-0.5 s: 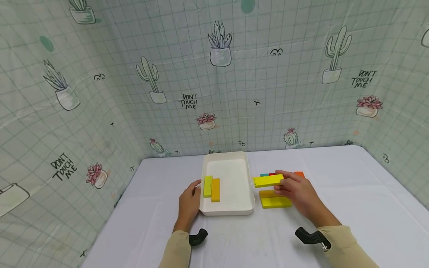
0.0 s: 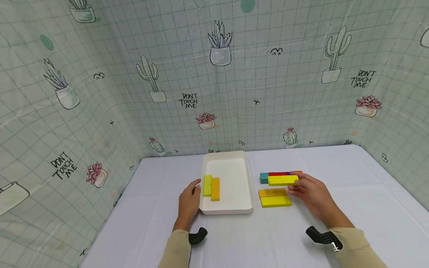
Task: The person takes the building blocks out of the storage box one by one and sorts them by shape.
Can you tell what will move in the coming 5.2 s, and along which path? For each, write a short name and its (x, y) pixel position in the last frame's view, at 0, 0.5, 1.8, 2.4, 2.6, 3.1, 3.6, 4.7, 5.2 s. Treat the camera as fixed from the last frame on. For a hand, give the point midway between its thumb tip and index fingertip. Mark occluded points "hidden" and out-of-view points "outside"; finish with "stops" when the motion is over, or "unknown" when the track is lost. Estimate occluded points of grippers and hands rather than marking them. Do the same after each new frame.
long yellow block: (284, 180) (289, 180) (300, 190) stops
right hand: (294, 175) (300, 175) (310, 183) (307, 188) (307, 189) (307, 191) (307, 191) (311, 184) (316, 177)

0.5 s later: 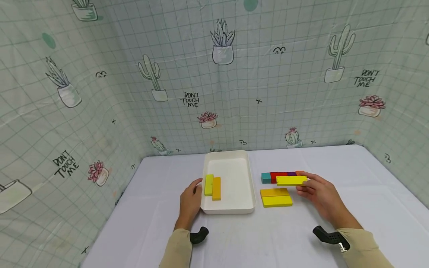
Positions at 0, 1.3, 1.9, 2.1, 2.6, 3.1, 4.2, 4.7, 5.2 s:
long yellow block: (292, 180) (303, 190) stops
right hand: (302, 175) (313, 183) (309, 188) (309, 189) (309, 191) (309, 191) (314, 184) (318, 177) (304, 176)

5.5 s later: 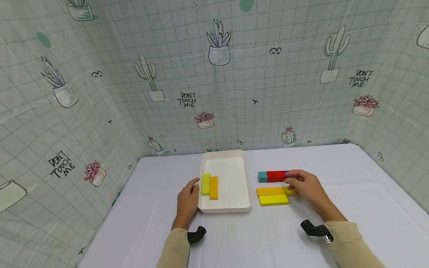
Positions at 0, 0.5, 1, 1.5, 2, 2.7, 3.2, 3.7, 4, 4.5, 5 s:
right hand: (285, 176) (266, 176) (250, 174) (236, 167) (227, 172) (219, 178) (217, 182) (214, 186) (216, 185) (218, 185) (221, 187)

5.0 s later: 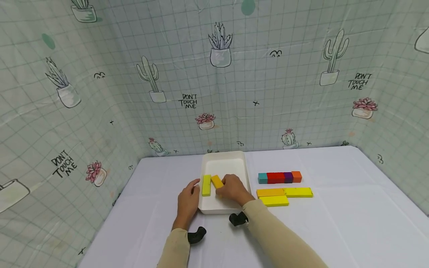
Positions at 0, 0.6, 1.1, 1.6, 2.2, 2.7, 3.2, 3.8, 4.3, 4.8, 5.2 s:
long orange block: (219, 185) (220, 180) (223, 179) (227, 180) (237, 181) (246, 180) (252, 182) (269, 181) (278, 184) (289, 186) (299, 191)
right hand: (221, 187) (222, 181) (225, 180) (228, 181) (238, 181) (246, 180) (253, 181) (271, 181) (281, 184) (292, 186) (302, 191)

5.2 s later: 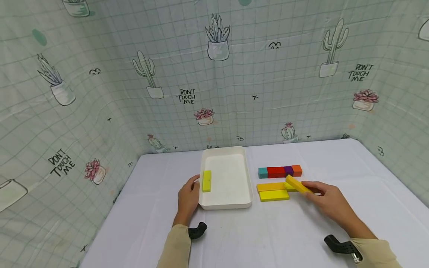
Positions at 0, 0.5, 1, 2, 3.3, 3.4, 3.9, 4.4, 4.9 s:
long orange block: (300, 186) (309, 194) (310, 197) (310, 197) (306, 198) stops
right hand: (302, 186) (309, 193) (310, 196) (313, 195) stops

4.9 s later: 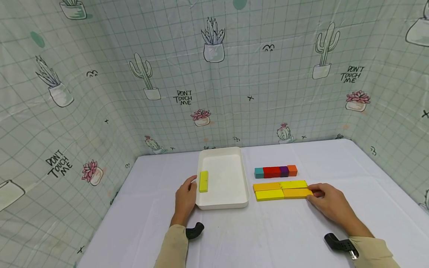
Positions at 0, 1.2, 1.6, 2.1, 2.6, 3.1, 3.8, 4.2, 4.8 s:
right hand: (308, 191) (311, 187) (311, 183) (301, 178) (276, 174) (255, 174) (235, 170) (222, 166) (216, 170)

